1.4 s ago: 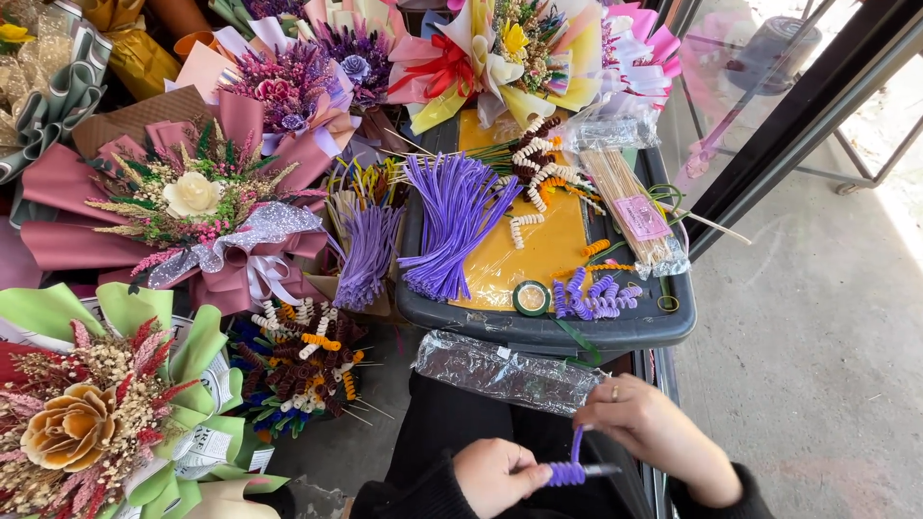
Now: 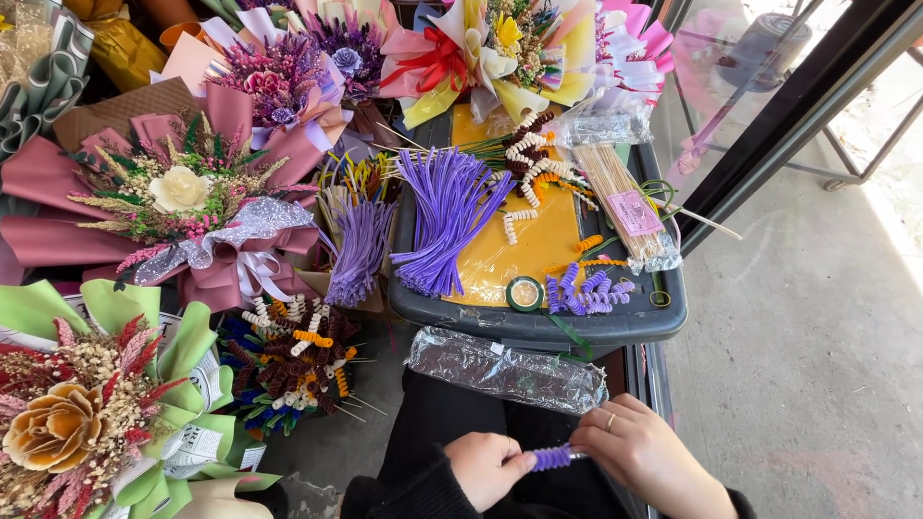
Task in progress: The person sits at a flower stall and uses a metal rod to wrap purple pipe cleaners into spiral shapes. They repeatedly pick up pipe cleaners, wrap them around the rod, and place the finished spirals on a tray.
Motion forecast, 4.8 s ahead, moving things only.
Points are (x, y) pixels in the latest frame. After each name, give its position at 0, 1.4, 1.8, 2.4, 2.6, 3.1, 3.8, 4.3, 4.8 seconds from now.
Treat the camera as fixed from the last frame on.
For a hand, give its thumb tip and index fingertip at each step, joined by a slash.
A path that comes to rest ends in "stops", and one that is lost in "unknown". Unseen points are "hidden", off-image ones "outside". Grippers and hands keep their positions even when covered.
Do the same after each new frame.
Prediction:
pen-like metal rod: (554, 457) (582, 464) (602, 493) (581, 471) (570, 472) (575, 481) (555, 440) (547, 431) (544, 429)
purple pipe cleaner: (551, 458) (580, 464) (596, 500) (574, 490) (563, 488) (562, 491) (544, 449) (540, 438) (540, 435)
left hand: (536, 457)/(510, 482) (560, 465)/(550, 510) unknown
right hand: (570, 446)/(576, 441) (599, 448)/(596, 438) (621, 490)/(608, 479) (586, 475)/(570, 474) (570, 477)/(556, 473) (567, 496)/(558, 484) (553, 453)/(544, 444) (549, 436)/(540, 433) (547, 433)/(539, 436)

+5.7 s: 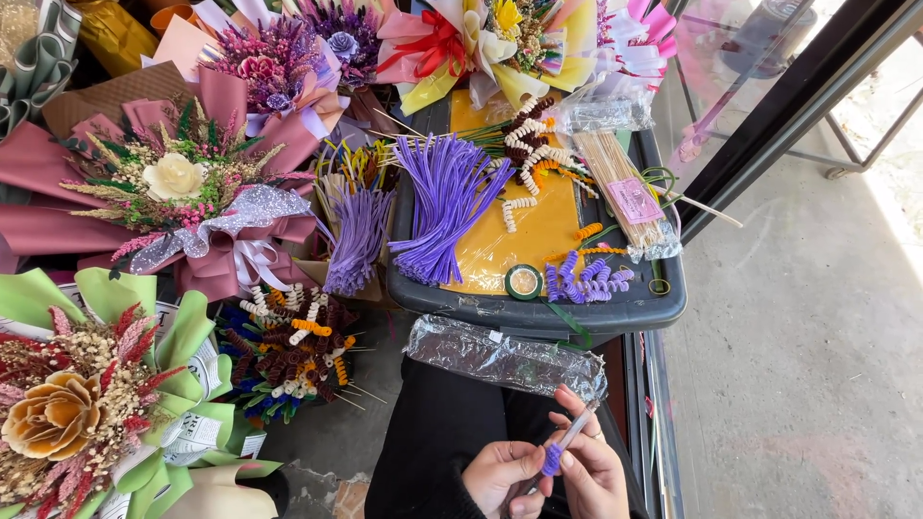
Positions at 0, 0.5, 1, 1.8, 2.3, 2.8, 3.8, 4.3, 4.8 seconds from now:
pen-like metal rod: (560, 448) (553, 444) (552, 448) (560, 468) (569, 481) (570, 484) (538, 447) (544, 455) (548, 455)
purple pipe cleaner: (551, 460) (545, 455) (546, 457) (552, 477) (557, 490) (558, 493) (541, 439) (550, 442) (553, 446)
left hand: (544, 449)/(545, 473) (543, 446)/(537, 462) (545, 445)/(537, 468) (555, 463)/(544, 480) (564, 474)/(550, 494) (565, 471)/(547, 495) (518, 426)/(544, 416) (523, 431)/(549, 421) (522, 430)/(537, 412)
right hand: (562, 455)/(544, 446) (554, 448)/(534, 448) (557, 451)/(539, 450) (560, 475)/(538, 466) (566, 496)/(548, 489) (566, 495)/(554, 495) (543, 466)/(570, 407) (541, 465)/(573, 401) (538, 470)/(572, 381)

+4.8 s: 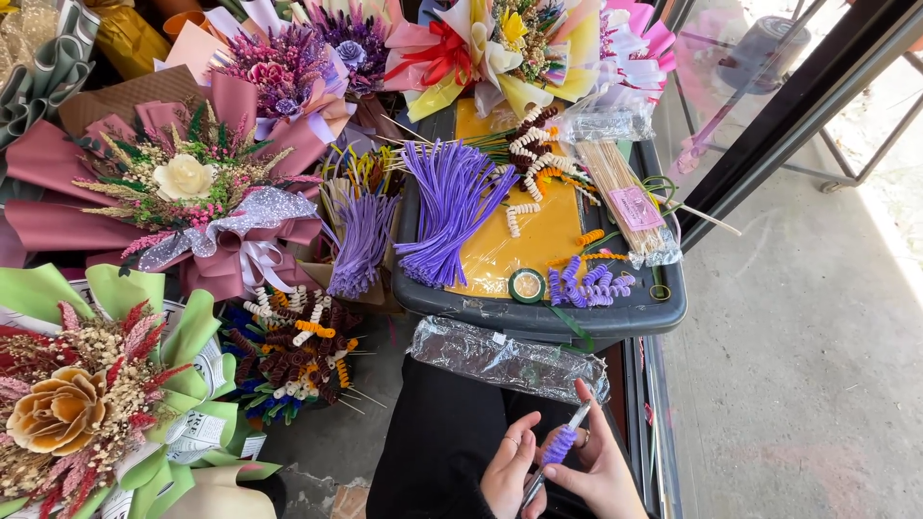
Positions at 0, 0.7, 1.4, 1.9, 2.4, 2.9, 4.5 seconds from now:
pen-like metal rod: (554, 454) (554, 461) (520, 404) (523, 413) (530, 418) (528, 415) (481, 416)
purple pipe cleaner: (560, 445) (625, 408) (550, 436) (558, 461) (560, 460) (573, 458) (596, 272)
left hand: (528, 429)/(543, 412) (565, 482)/(542, 493) (563, 441)/(552, 416) (572, 462)/(554, 421) (582, 471)/(557, 416) (580, 463)/(554, 408) (514, 434)/(506, 432)
right hand: (545, 467)/(578, 381) (609, 423)/(624, 378) (554, 461)/(560, 413) (545, 490)/(548, 426) (549, 489)/(551, 439) (560, 463)/(562, 446) (583, 275)/(591, 252)

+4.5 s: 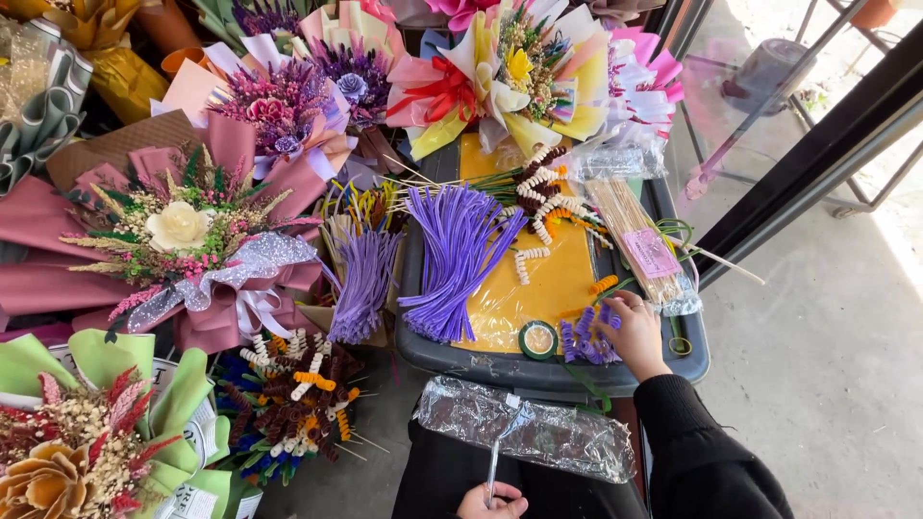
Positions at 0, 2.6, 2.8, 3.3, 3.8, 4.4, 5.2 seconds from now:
pen-like metal rod: (492, 479) hidden (564, 372) (645, 421) (632, 432) (664, 464) outside
purple pipe cleaner: hidden (623, 356) (628, 422) (642, 447) (653, 475) (630, 477) (638, 503)
right hand: (596, 324)/(605, 299) (614, 358)/(601, 349) (621, 433)/(625, 430) (654, 464)/(615, 425) (647, 492)/(651, 478) (619, 474)/(620, 461) (632, 507)/(627, 502)

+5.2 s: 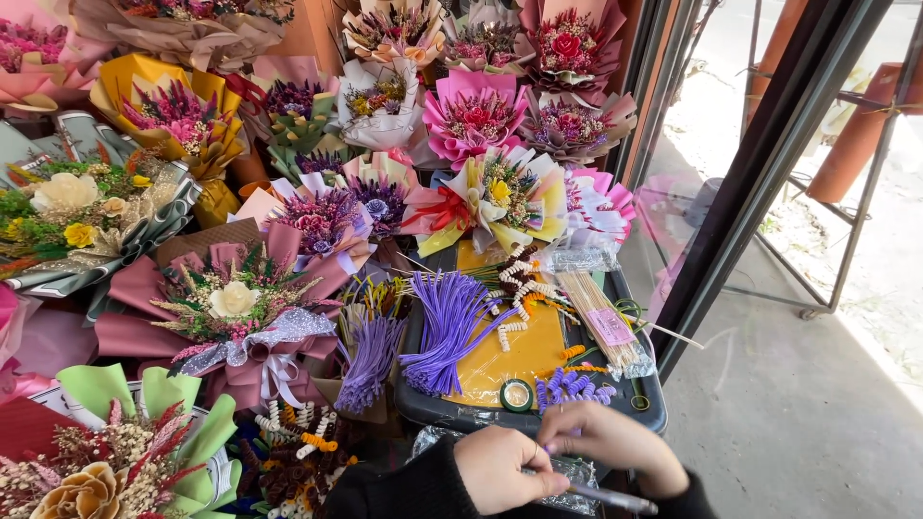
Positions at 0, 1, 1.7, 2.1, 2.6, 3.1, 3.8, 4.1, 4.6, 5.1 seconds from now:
pen-like metal rod: (591, 493) (545, 404) (566, 474) (541, 395) (576, 460) (543, 417) (557, 468) (536, 431) (551, 453) (539, 440)
purple pipe cleaner: (549, 451) (545, 455) (549, 426) (548, 432) (554, 451) (542, 418) (543, 450) (529, 431) (540, 454) (531, 440)
left hand: (568, 482)/(543, 492) (528, 402)/(512, 437) (551, 459)/(522, 485) (524, 392)/(505, 428) (555, 448)/(528, 477) (529, 412)/(506, 442) (540, 455)/(517, 482) (521, 428)/(504, 458) (535, 441)/(509, 471) (525, 435)/(500, 467)
right hand: (543, 451)/(545, 458) (548, 463)/(548, 457) (556, 410)/(555, 414) (562, 449)/(561, 448) (548, 441)/(548, 450) (560, 433)/(562, 427) (543, 422)/(544, 429) (560, 437)/(558, 433) (538, 467)/(533, 474) (570, 431)/(567, 429)

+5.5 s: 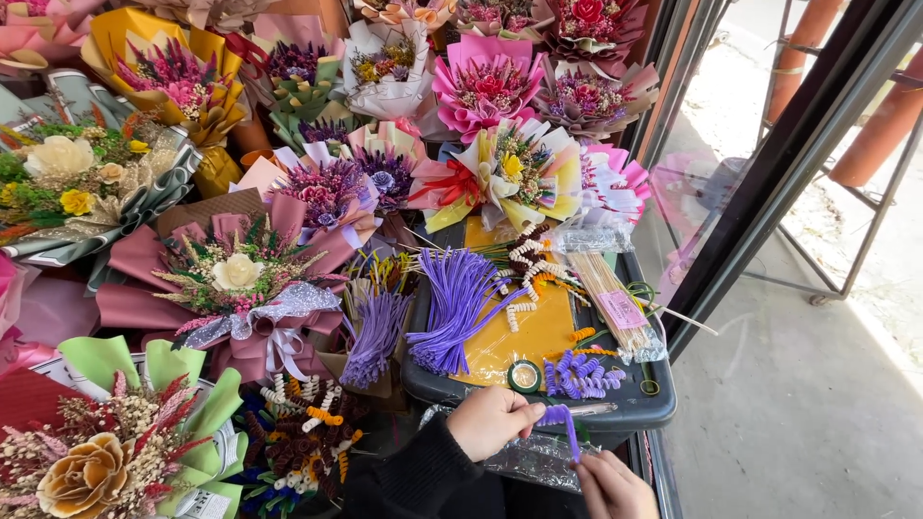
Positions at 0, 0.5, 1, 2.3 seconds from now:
pen-like metal rod: (564, 412) (554, 441) (545, 385) (552, 416)
purple pipe cleaner: (560, 417) (551, 438) (540, 388) (549, 418)
left hand: (545, 406)/(522, 441) (539, 431)/(510, 458) (523, 381)/(505, 417) (534, 409)/(514, 441)
right hand: (579, 465)/(574, 466) (573, 397)/(570, 399) (571, 433)/(565, 423) (562, 413)/(553, 408)

